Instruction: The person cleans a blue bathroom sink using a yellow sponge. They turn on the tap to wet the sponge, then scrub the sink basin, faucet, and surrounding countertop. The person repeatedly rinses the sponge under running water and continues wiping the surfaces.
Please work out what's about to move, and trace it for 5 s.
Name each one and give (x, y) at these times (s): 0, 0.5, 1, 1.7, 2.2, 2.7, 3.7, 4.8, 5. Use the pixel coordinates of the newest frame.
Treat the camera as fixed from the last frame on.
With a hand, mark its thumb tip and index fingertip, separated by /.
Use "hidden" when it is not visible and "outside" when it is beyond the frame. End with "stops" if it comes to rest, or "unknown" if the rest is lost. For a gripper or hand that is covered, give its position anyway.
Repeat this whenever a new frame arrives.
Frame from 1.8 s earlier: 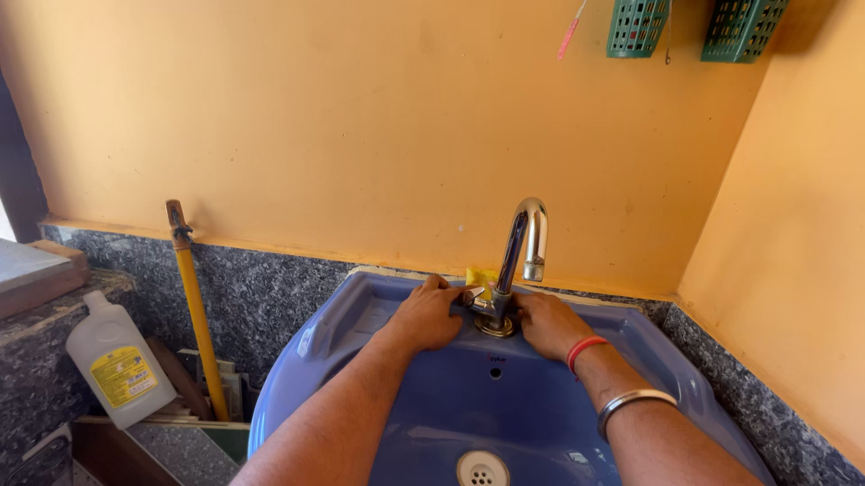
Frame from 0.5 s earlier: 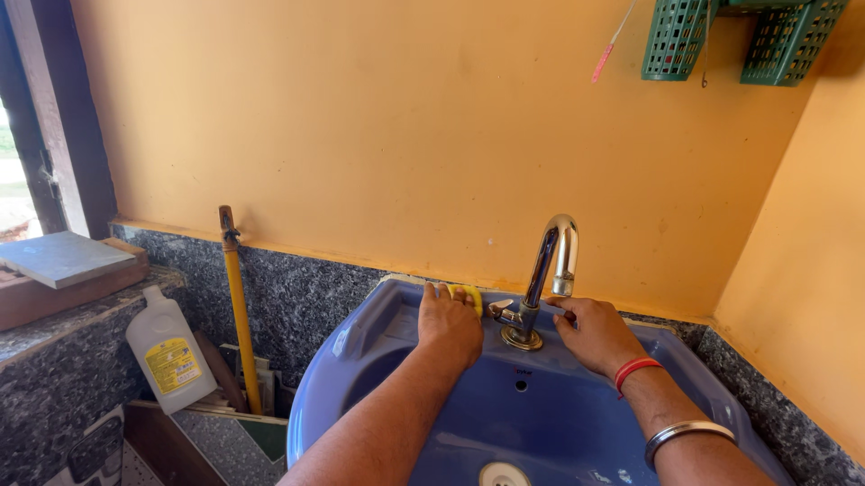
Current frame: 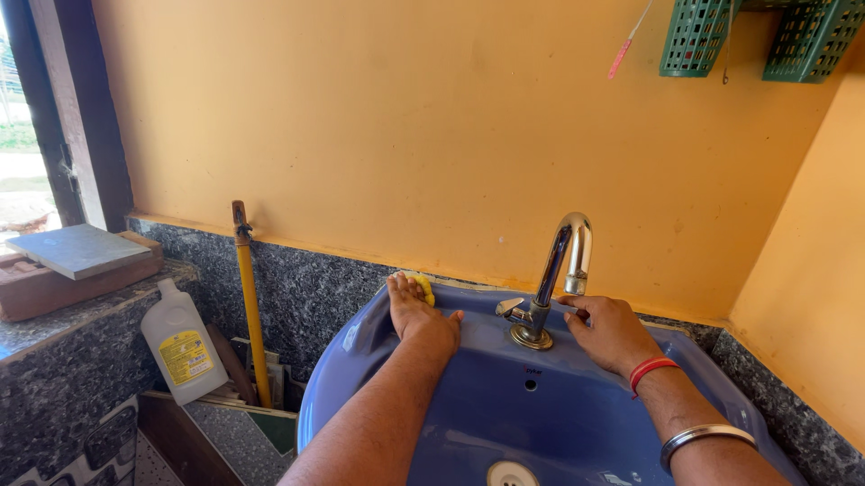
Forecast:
yellow sponge: (419, 288) (418, 290) (401, 319) (458, 308) (517, 335) (547, 336) (565, 372) (551, 398) (549, 396)
left hand: (459, 312)/(423, 281) (439, 322)/(427, 295) (442, 332)/(425, 313) (465, 325)/(457, 326) (512, 350)/(500, 354) (541, 339)/(531, 340) (530, 298)/(517, 299) stops
right hand: (567, 315)/(562, 303) (565, 317)/(559, 308) (562, 318)/(557, 310) (566, 318)/(561, 309) (563, 318)/(559, 312) (543, 314)/(556, 351) (576, 361)/(565, 356) (560, 384)/(552, 377) (561, 384)/(553, 376)

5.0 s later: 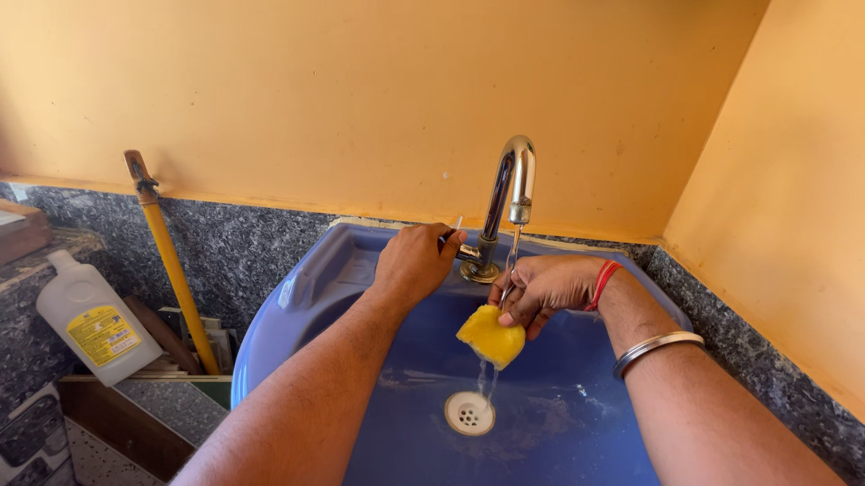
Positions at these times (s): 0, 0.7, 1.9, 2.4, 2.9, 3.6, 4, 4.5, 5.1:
yellow sponge: (491, 336) (499, 324) (501, 308) (494, 312) (490, 339) (489, 328) (489, 324) (487, 318) (512, 337)
left hand: (464, 234)/(450, 241) (485, 262)/(466, 268) (497, 303)/(482, 284) (490, 312)/(487, 322) (496, 315)/(479, 343) (490, 307)/(477, 330) (485, 307)/(477, 321) (483, 300)/(476, 317) (502, 314)/(491, 329)
right hand: (502, 324)/(494, 316) (517, 316)/(505, 302) (506, 285)/(505, 281) (509, 284)/(507, 305) (508, 319)/(502, 325) (503, 308)/(506, 322) (502, 303)/(508, 318) (500, 300)/(504, 309) (519, 320)/(509, 317)

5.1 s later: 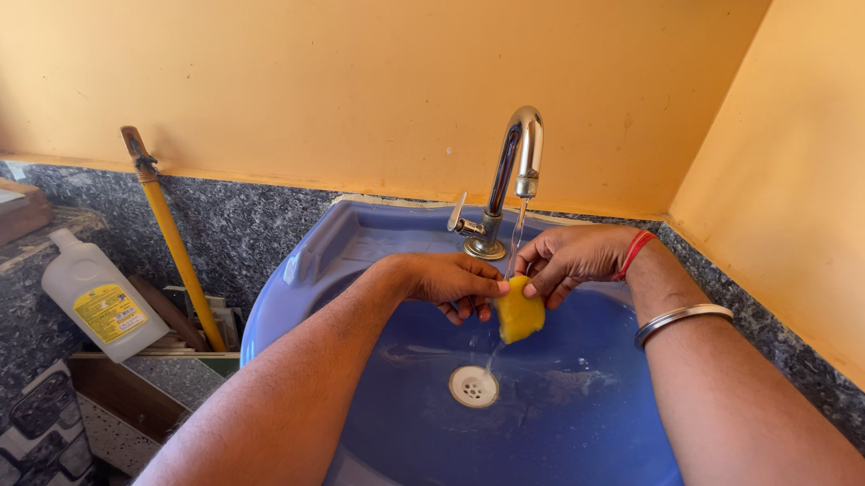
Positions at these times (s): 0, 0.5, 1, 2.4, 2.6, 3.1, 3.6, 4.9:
yellow sponge: (519, 311) (504, 312) (500, 298) (502, 292) (497, 294) (501, 297) (529, 306) (528, 291)
left hand: (509, 287)/(498, 303) (509, 286)/(499, 307) (496, 280)/(494, 291) (502, 277)/(498, 284) (500, 280)/(497, 277) (496, 283)/(505, 283) (478, 236)/(473, 232) (461, 230)/(471, 195)
right hand: (526, 293)/(516, 291) (510, 294)/(500, 292) (512, 285)/(499, 278) (514, 272)/(508, 284) (505, 268)/(516, 291) (507, 280)/(501, 271) (523, 304)/(515, 299) (521, 289)/(504, 288)

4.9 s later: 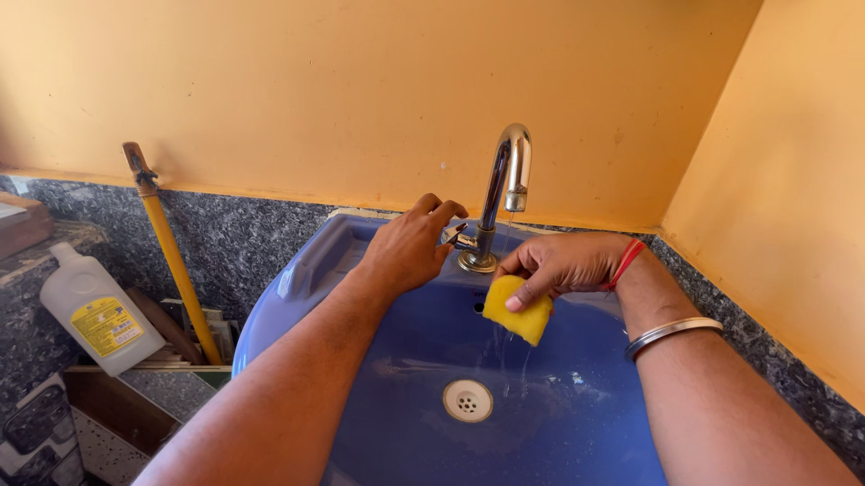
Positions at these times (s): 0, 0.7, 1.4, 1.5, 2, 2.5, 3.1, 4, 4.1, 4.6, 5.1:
yellow sponge: (518, 309) (504, 321) (502, 296) (502, 298) (494, 279) (491, 279) (500, 277) (489, 282) (488, 282) (483, 285) (480, 276)
left hand: (451, 248)/(460, 214) (473, 272)/(457, 267) (488, 263)/(497, 304) (492, 268)/(497, 299) (490, 288)/(484, 282) (492, 307)/(486, 269) (487, 277)/(476, 280) (481, 261)/(470, 294) (481, 259)/(473, 289) (475, 265)/(461, 305) (474, 266)/(476, 284)
right hand: (510, 308)/(494, 306) (499, 317)/(480, 305) (508, 273)/(489, 281) (503, 272)/(484, 280) (497, 287)/(496, 279) (495, 274)/(503, 273) (484, 293)/(479, 274) (486, 279)/(480, 286) (489, 280)/(474, 281) (479, 300)/(477, 280) (492, 280)/(481, 273)

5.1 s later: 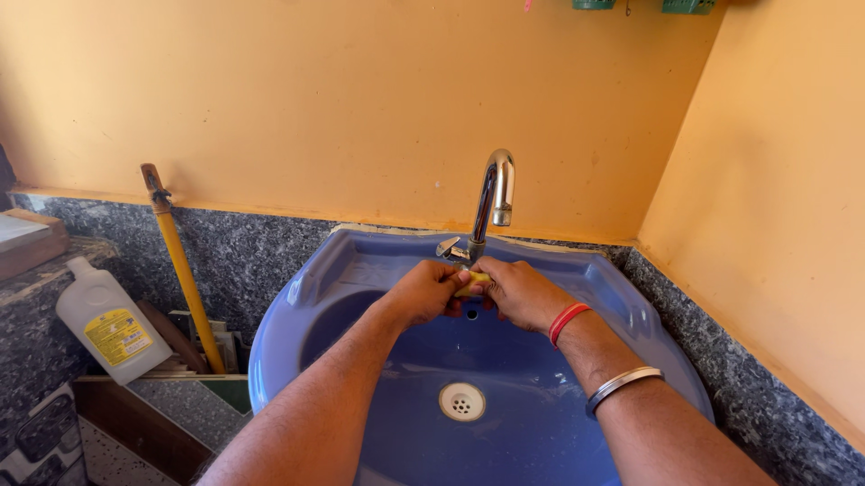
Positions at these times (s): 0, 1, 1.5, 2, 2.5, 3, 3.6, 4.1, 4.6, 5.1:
yellow sponge: (473, 282) (469, 278) (467, 275) (467, 262) (464, 262) (460, 263) (465, 272) stops
left hand: (467, 273)/(470, 290) (470, 256)/(475, 275) (465, 250)/(473, 275) (476, 267)/(474, 254) (473, 264)/(467, 255) (473, 266)/(463, 257) (471, 270)/(463, 265) stops
right hand: (483, 285)/(474, 279) (474, 268)/(469, 269) (470, 263)/(471, 265) (478, 254)/(484, 272) (473, 258)/(471, 270) (470, 260)/(469, 272) (472, 263)/(468, 278) (466, 267)/(473, 284) stops

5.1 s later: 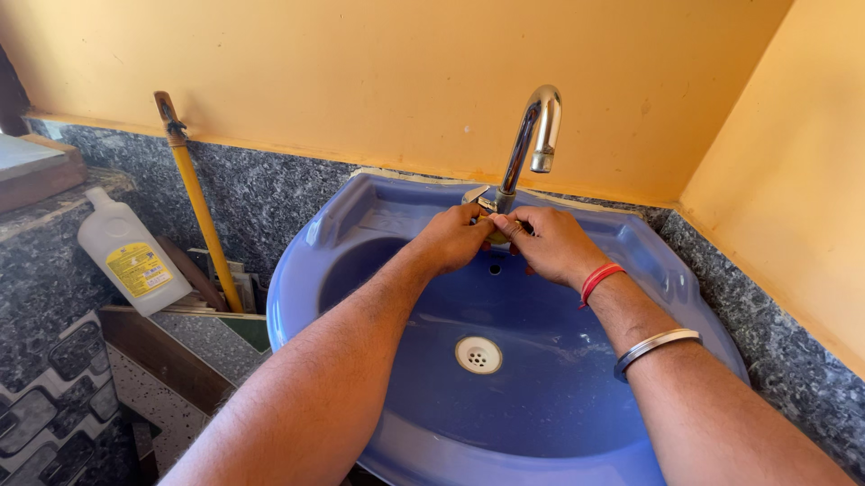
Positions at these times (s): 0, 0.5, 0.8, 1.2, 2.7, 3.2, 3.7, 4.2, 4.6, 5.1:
yellow sponge: (488, 223) (492, 228) (492, 229) (497, 232) (498, 248) (497, 246) (497, 248) (497, 243) (501, 261) (503, 272)
left hand: (495, 220)/(489, 224) (493, 216)/(487, 227) (493, 216)/(485, 229) (493, 214)/(484, 235) (487, 236)/(487, 251) (488, 233)/(487, 250) (495, 245)/(492, 240) (512, 255)/(503, 256) (495, 243)/(498, 251) (502, 259)/(504, 267)
right hand: (495, 219)/(503, 238) (497, 219)/(502, 225) (495, 222)/(501, 227) (498, 228)/(500, 228) (495, 247)/(502, 248) (494, 246)/(502, 246) (495, 244)/(494, 244) (503, 242)/(504, 248) (493, 243)/(505, 263) (499, 253)/(496, 253)

